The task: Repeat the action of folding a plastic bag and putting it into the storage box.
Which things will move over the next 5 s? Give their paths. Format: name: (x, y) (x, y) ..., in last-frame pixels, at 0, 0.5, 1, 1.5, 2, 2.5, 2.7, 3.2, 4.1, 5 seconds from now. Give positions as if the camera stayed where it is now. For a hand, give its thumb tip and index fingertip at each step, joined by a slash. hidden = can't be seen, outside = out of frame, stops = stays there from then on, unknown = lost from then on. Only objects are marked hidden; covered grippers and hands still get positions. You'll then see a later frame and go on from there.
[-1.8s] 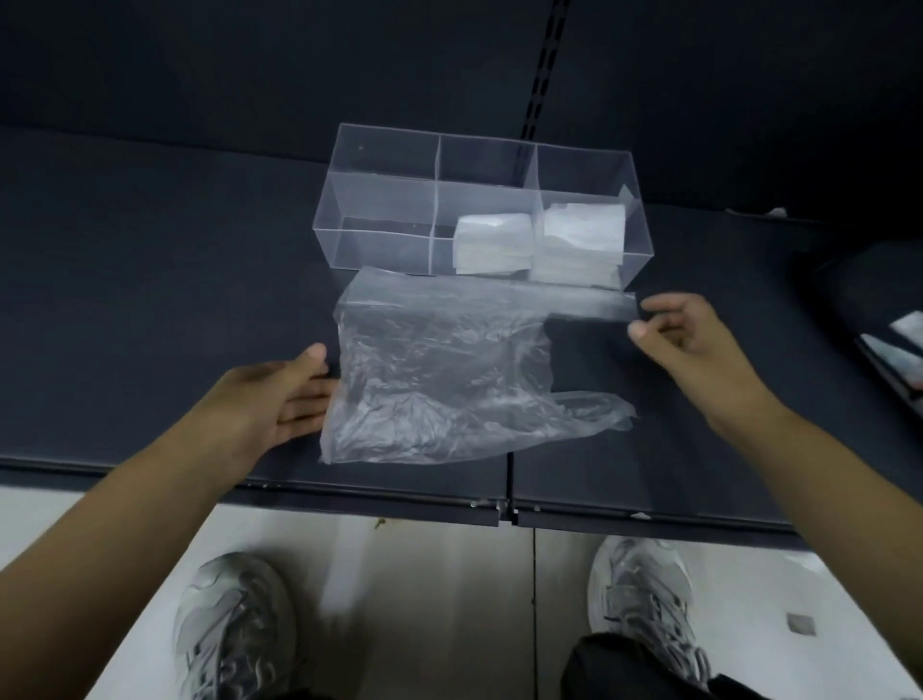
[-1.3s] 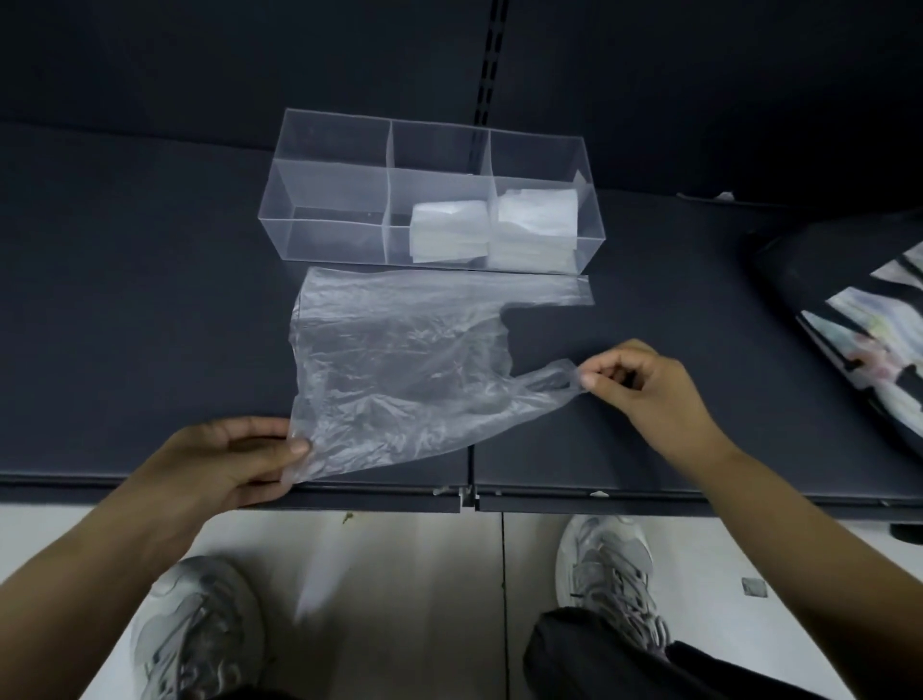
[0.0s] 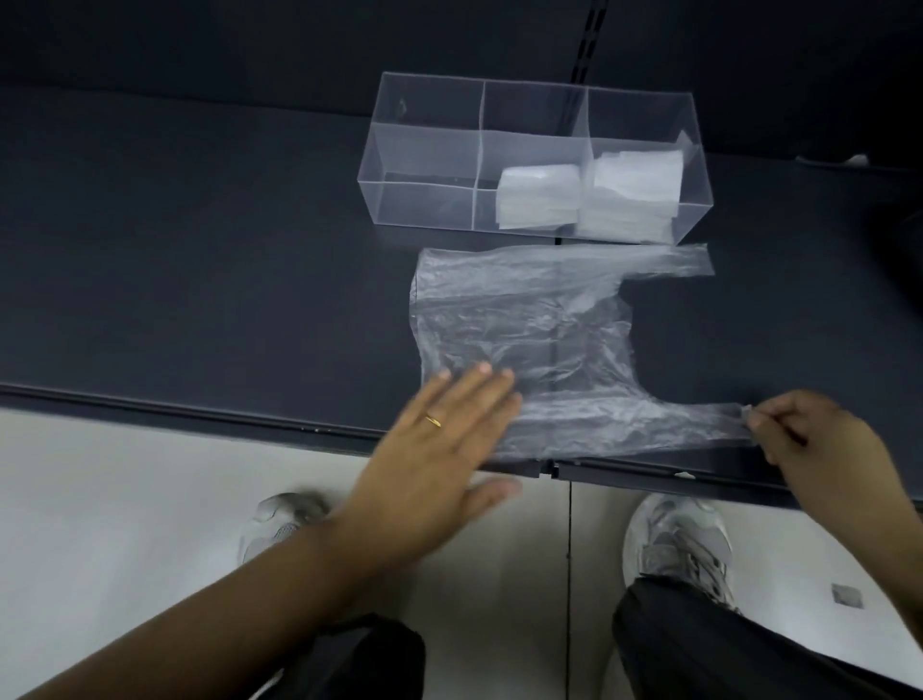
translucent plastic bag: (531, 351) (537, 356) (544, 391) (550, 389) (518, 351) (510, 340) (513, 345) (514, 350) (497, 352) (511, 348)
left hand: (512, 467)/(502, 396) (425, 392)/(382, 331) (522, 422)/(494, 352) (515, 349)/(493, 288) (457, 314)/(413, 255) (488, 406)/(459, 338) (462, 417)/(440, 353) (448, 472)/(465, 451) (373, 313)/(364, 340) (444, 391)/(411, 326)
right hand: (751, 416)/(754, 427) (763, 394)/(767, 394) (493, 363)/(506, 300) (510, 338)/(520, 283) (690, 300)/(745, 263) (560, 378)/(585, 310) (704, 368)/(740, 319) (458, 508)/(449, 420) (660, 307)/(672, 328) (413, 366)/(425, 306)

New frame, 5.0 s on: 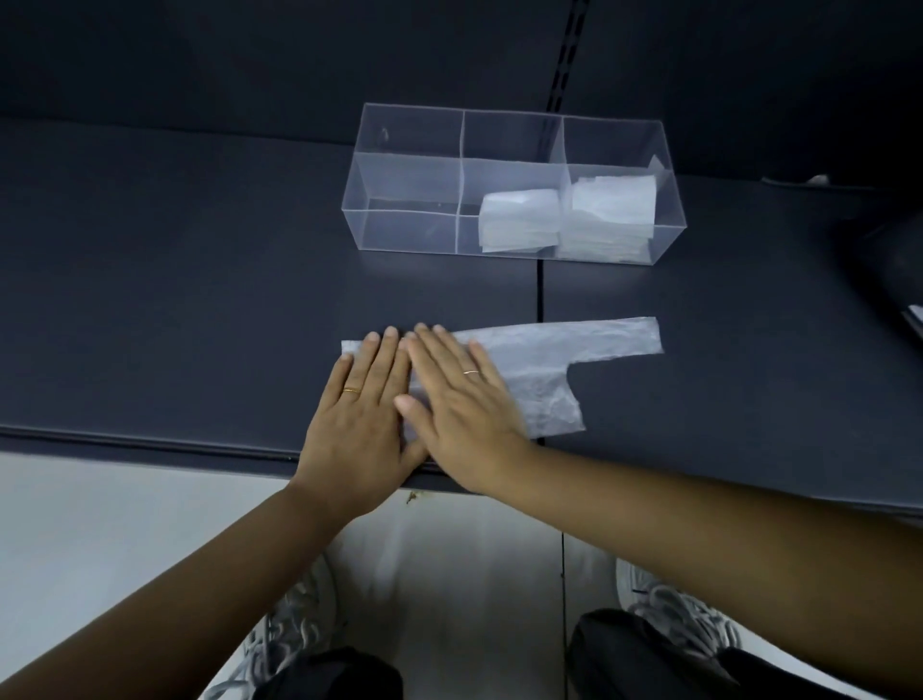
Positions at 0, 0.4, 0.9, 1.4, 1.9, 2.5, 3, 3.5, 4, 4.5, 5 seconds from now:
translucent plastic bag: (498, 369) (480, 384) (480, 381) (484, 374) (480, 363) (482, 355) (470, 354) (490, 354) (503, 360) (506, 402) (473, 376)
left hand: (432, 415)/(398, 350) (406, 432)/(349, 355) (473, 467)/(463, 399) (453, 425)/(461, 403) (402, 386)/(407, 389) (433, 375)/(416, 330) (450, 413)/(422, 345) (451, 414)/(423, 344) (437, 399)/(427, 330) (600, 435)/(627, 393) (471, 347)/(501, 353)
right hand: (401, 391)/(411, 331) (552, 368)/(568, 310) (568, 432)/(572, 416) (571, 386)/(578, 388) (542, 381)/(540, 387) (544, 328)/(560, 349) (476, 424)/(482, 342) (641, 332)/(639, 305) (643, 368)/(653, 367) (669, 394)/(653, 408) (522, 389)/(516, 389)

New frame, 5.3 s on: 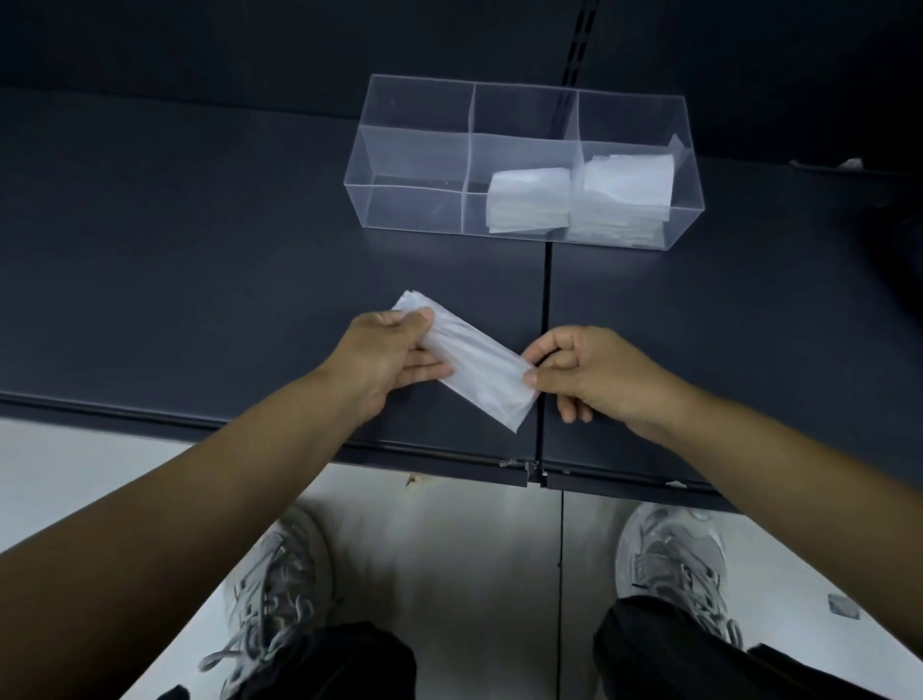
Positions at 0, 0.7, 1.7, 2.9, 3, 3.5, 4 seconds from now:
translucent plastic bag: (466, 361) (447, 348) (451, 354) (444, 349) (440, 349) (443, 379) (528, 186)
left hand: (433, 311)/(435, 328) (531, 455)/(501, 367) (388, 331)/(396, 325) (465, 377)/(402, 304) (463, 376)/(393, 307) (492, 403)/(484, 303) (419, 230)/(412, 240)
right hand: (525, 378)/(523, 371) (518, 368)/(519, 359) (473, 347)/(481, 352) (465, 352)/(480, 355) (459, 352)/(474, 356) (462, 373)/(449, 338) (556, 167)/(567, 173)

